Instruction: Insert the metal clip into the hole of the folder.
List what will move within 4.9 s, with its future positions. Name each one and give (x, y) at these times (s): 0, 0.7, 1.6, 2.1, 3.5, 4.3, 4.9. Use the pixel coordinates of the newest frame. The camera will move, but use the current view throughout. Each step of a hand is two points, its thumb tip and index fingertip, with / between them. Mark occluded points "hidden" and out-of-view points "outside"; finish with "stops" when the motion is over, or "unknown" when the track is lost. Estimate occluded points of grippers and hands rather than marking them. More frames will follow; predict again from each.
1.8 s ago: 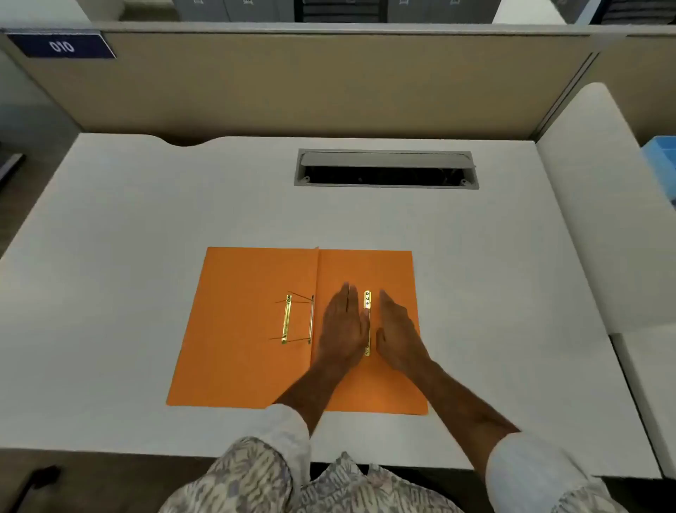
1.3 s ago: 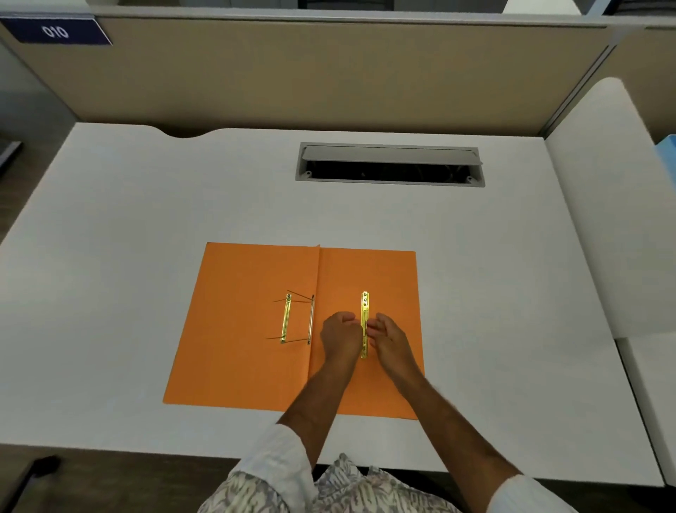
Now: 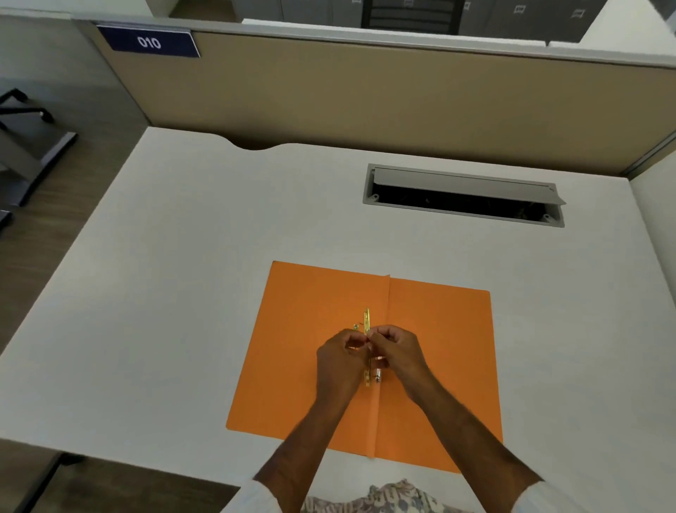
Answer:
gold metal clip bar: (367, 347) (358, 337) (358, 342) (359, 341) (383, 350) (391, 361) (390, 360)
left hand: (371, 344)/(369, 341) (359, 339)/(356, 330) (362, 342)/(360, 335) (362, 341)/(359, 333) (383, 349)/(380, 349) (393, 337)/(391, 332) (387, 328)/(386, 327)
right hand: (370, 335)/(366, 337) (365, 328)/(363, 322) (357, 382)/(356, 373) (362, 369)/(358, 367) (374, 395)/(384, 340) (412, 377)/(393, 341) (409, 375)/(394, 348)

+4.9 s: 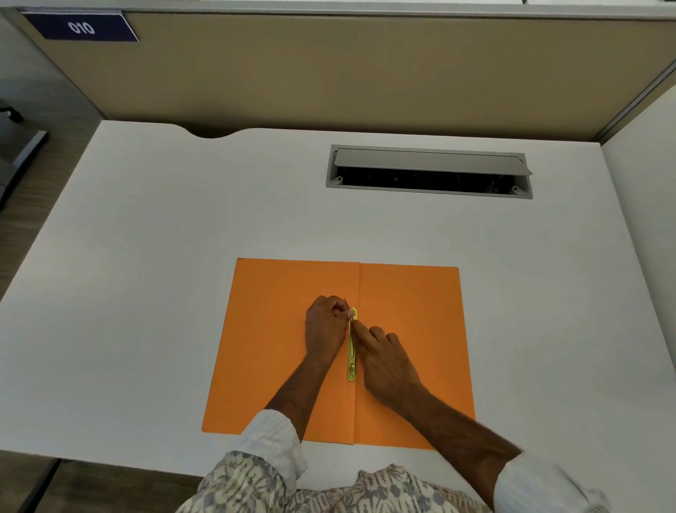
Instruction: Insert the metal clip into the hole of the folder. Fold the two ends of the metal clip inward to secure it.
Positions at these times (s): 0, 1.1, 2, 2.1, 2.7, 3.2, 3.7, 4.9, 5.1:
left hand: (350, 313)/(348, 313) (349, 311)/(356, 310) (342, 308)/(346, 308) (342, 307)/(346, 307) (342, 381)/(346, 381) (353, 392)/(353, 392) (351, 392)/(351, 395) (351, 382)/(352, 390) (355, 383)/(358, 395)
right hand: (370, 359)/(357, 332) (364, 360)/(353, 333) (347, 379)/(352, 327) stops

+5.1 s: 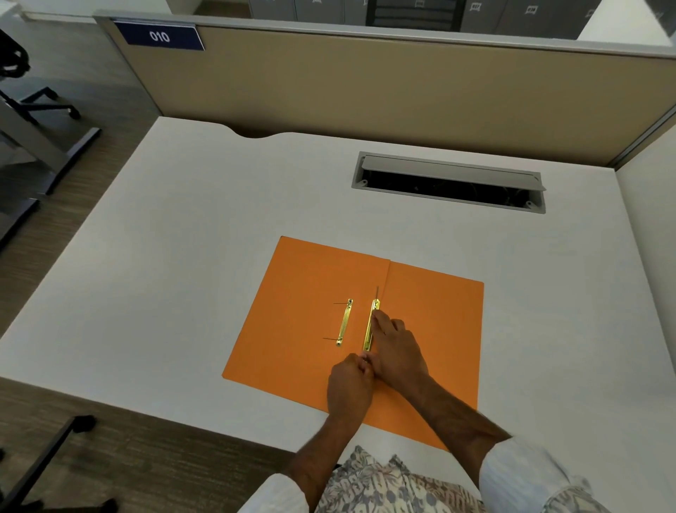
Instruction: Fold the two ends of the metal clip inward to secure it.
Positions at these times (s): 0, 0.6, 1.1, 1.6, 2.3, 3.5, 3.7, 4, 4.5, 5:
gold metal clip bar: (371, 329) (368, 331) (366, 337) (362, 337) stops
right hand: (361, 356)/(375, 318) (360, 356)/(374, 321) (379, 346)/(375, 319) (371, 348)/(375, 320) (362, 352)/(374, 322) (362, 352)/(375, 320) (376, 344)/(373, 322) (382, 346)/(374, 318) (378, 356)/(373, 328) (377, 360)/(366, 351)

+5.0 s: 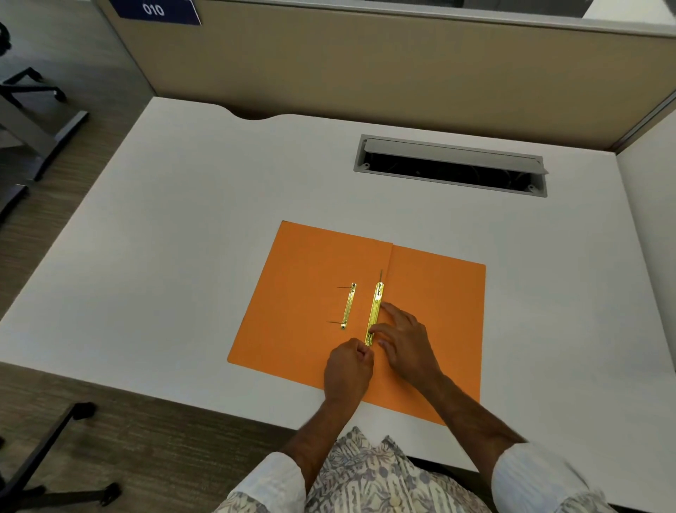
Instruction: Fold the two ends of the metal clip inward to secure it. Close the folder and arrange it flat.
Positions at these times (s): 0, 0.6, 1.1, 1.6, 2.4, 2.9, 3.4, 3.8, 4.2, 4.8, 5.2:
orange paper folder: (370, 318) (370, 318) (363, 314) (349, 301) (402, 307) (415, 312) (413, 314) (412, 313) (365, 295) (291, 246) (289, 216)
gold metal clip bar: (375, 313) (362, 303) (362, 303) (362, 303) hidden hidden hidden hidden hidden hidden hidden
left hand: (369, 349)/(368, 353) (283, 339)/(276, 338) (231, 329)/(222, 337) (222, 302)/(226, 302) (447, 358)/(444, 320) (490, 373)/(488, 337) (487, 368)/(479, 351) (424, 370)/(413, 341) (376, 347)/(359, 320) (290, 286)/(281, 265) (291, 254)/(281, 233)
right hand: (382, 341)/(371, 332) (394, 375)/(403, 335) (420, 370)/(439, 351) (404, 365)/(426, 335) (445, 378)/(451, 363) (471, 392)/(471, 347) (481, 383)/(479, 347) (445, 388)/(452, 355) (393, 369)/(406, 334) (310, 307)/(325, 277) (308, 267)/(322, 240)

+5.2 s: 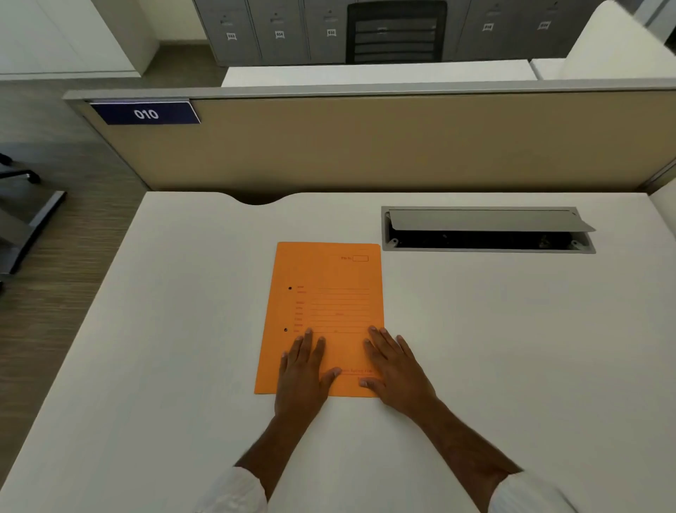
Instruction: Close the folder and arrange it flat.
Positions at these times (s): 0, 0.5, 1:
orange paper folder: (324, 316) (327, 262) (328, 243)
left hand: (338, 369)/(319, 339) (338, 305)/(321, 279) (337, 282)/(322, 260)
right hand: (360, 381)/(368, 340) (358, 315)/(366, 280) (357, 293)/(366, 262)

